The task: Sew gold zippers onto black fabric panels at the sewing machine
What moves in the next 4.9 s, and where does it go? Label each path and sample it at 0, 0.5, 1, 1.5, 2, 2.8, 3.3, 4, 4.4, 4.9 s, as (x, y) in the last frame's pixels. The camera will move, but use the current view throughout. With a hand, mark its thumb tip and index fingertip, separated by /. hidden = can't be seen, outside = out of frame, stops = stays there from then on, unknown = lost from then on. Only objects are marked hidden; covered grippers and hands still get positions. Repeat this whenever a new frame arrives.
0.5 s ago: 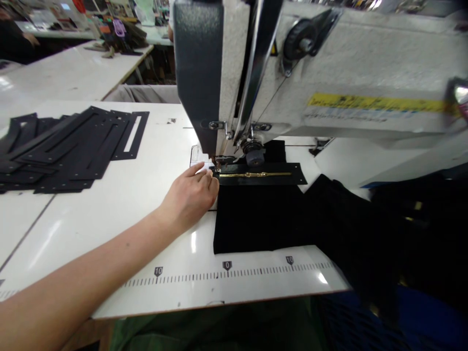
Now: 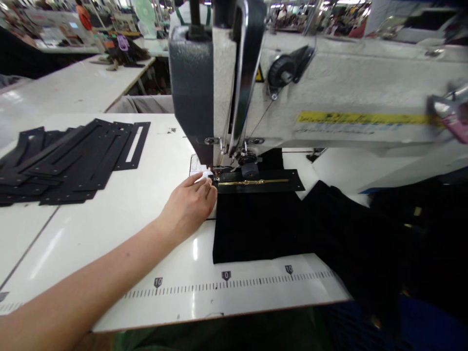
black fabric panel with gold zipper: (256, 207) (256, 207) (252, 209) (251, 209) (250, 209) (251, 208) (250, 205) (252, 206) (243, 227) (217, 235)
pile of black fabric panels: (380, 244) (380, 244) (380, 244) (380, 244) (380, 244) (380, 244) (380, 244) (380, 244) (380, 244) (419, 244)
left hand: (212, 192)/(214, 193) (207, 193)/(215, 191) (203, 191)/(215, 189) (209, 189)/(218, 187) (211, 186)/(214, 186) (209, 184)/(211, 186) (210, 184)/(212, 184) (216, 249)/(225, 237) (192, 238)/(195, 229) (168, 215)/(173, 209)

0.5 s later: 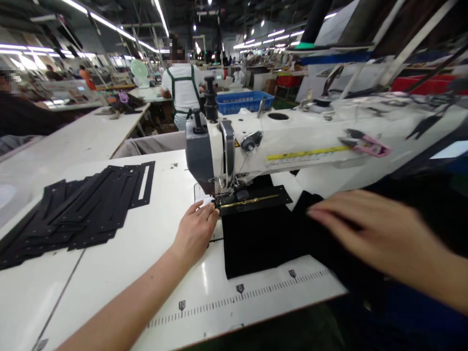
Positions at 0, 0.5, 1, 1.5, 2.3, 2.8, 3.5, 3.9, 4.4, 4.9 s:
black fabric panel with gold zipper: (256, 222) (253, 224) (253, 225) (251, 225) (252, 224) (251, 221) (252, 222) (248, 241) (228, 252) (231, 250)
pile of black fabric panels: (380, 219) (380, 219) (380, 219) (380, 219) (380, 219) (380, 219) (380, 219) (380, 219) (386, 232) (438, 225)
left hand: (214, 217)/(220, 214) (210, 215)/(220, 212) (215, 213)/(222, 210) (216, 210)/(218, 209) (214, 209)/(216, 210) (215, 208)/(217, 208) (228, 263)/(235, 253) (208, 257)/(209, 249) (185, 240)/(188, 235) unknown

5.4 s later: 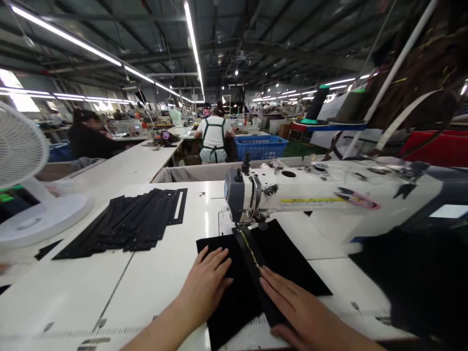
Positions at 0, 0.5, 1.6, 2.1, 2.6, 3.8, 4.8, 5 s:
black fabric panel with gold zipper: (256, 270) (267, 259) (274, 270) (270, 278) (273, 276) (273, 271) (271, 263) (269, 262)
left hand: (226, 278)/(234, 262) (249, 262)/(257, 256) (239, 259)/(241, 268) (238, 249)/(243, 249) (240, 245)/(244, 248) (243, 242)/(247, 239) (238, 241)/(244, 239) (236, 246)/(246, 238)
right hand: (280, 323)/(258, 287) (275, 235)/(272, 242) (266, 226)/(265, 219) (273, 221)/(267, 220) (262, 231)/(268, 230) (256, 243)/(247, 235) (256, 245)/(246, 239) (254, 256)/(249, 244)

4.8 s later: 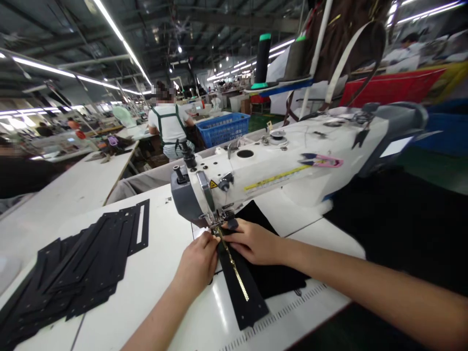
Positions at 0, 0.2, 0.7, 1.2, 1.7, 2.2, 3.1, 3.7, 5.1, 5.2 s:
black fabric panel with gold zipper: (254, 261) (252, 260) (254, 257) (253, 250) (250, 245) (250, 243) (249, 240) (243, 234) (240, 226) (238, 223)
left hand: (215, 249)/(222, 242) (214, 256)/(223, 242) (220, 265)/(229, 257) (221, 257)/(227, 251) (221, 262)/(227, 256) (222, 275)/(231, 264) (220, 271)/(229, 260) (218, 253)/(224, 245) (224, 260)/(218, 256) (223, 255)/(219, 256)
right hand: (235, 246)/(223, 243) (235, 262)/(227, 248) (235, 263)/(222, 247) (232, 255)/(223, 239) (233, 253)/(224, 241) (238, 275)/(228, 256) (241, 282)/(231, 274) (230, 268)/(223, 260) (228, 246)/(232, 253) (229, 249)/(231, 255)

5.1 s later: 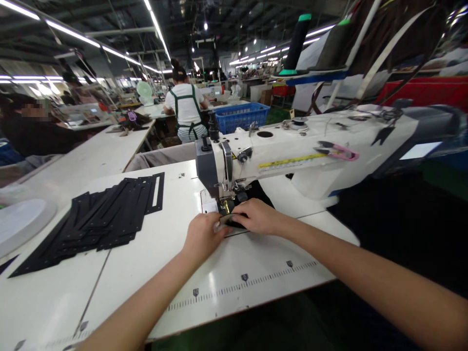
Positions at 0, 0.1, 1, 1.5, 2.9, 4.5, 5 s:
black fabric panel with gold zipper: (245, 202) (244, 199) (248, 204) (247, 200) (246, 196) (252, 216) (256, 220)
left hand: (226, 228)/(222, 224) (226, 223)/(222, 224) (225, 221)/(230, 222) (221, 217)/(227, 215) (222, 212)/(225, 213) (205, 211)/(219, 213) unknown
right hand: (232, 217)/(234, 223) (232, 219)/(234, 224) (233, 223)/(225, 220) (230, 221)/(224, 214) (233, 208)/(228, 211) unknown

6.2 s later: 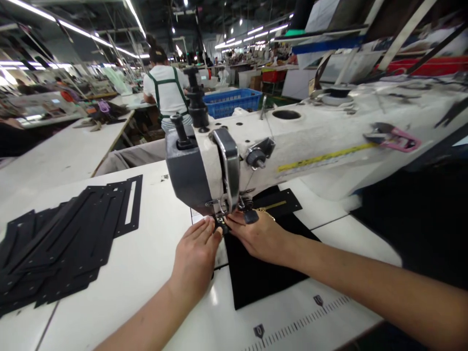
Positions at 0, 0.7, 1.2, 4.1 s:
left hand: (218, 237)/(224, 231) (217, 227)/(220, 228) (214, 231)/(219, 231) unknown
right hand: (234, 228)/(225, 226) (233, 223)/(230, 227) (231, 224)/(227, 227) (269, 287)/(272, 295)

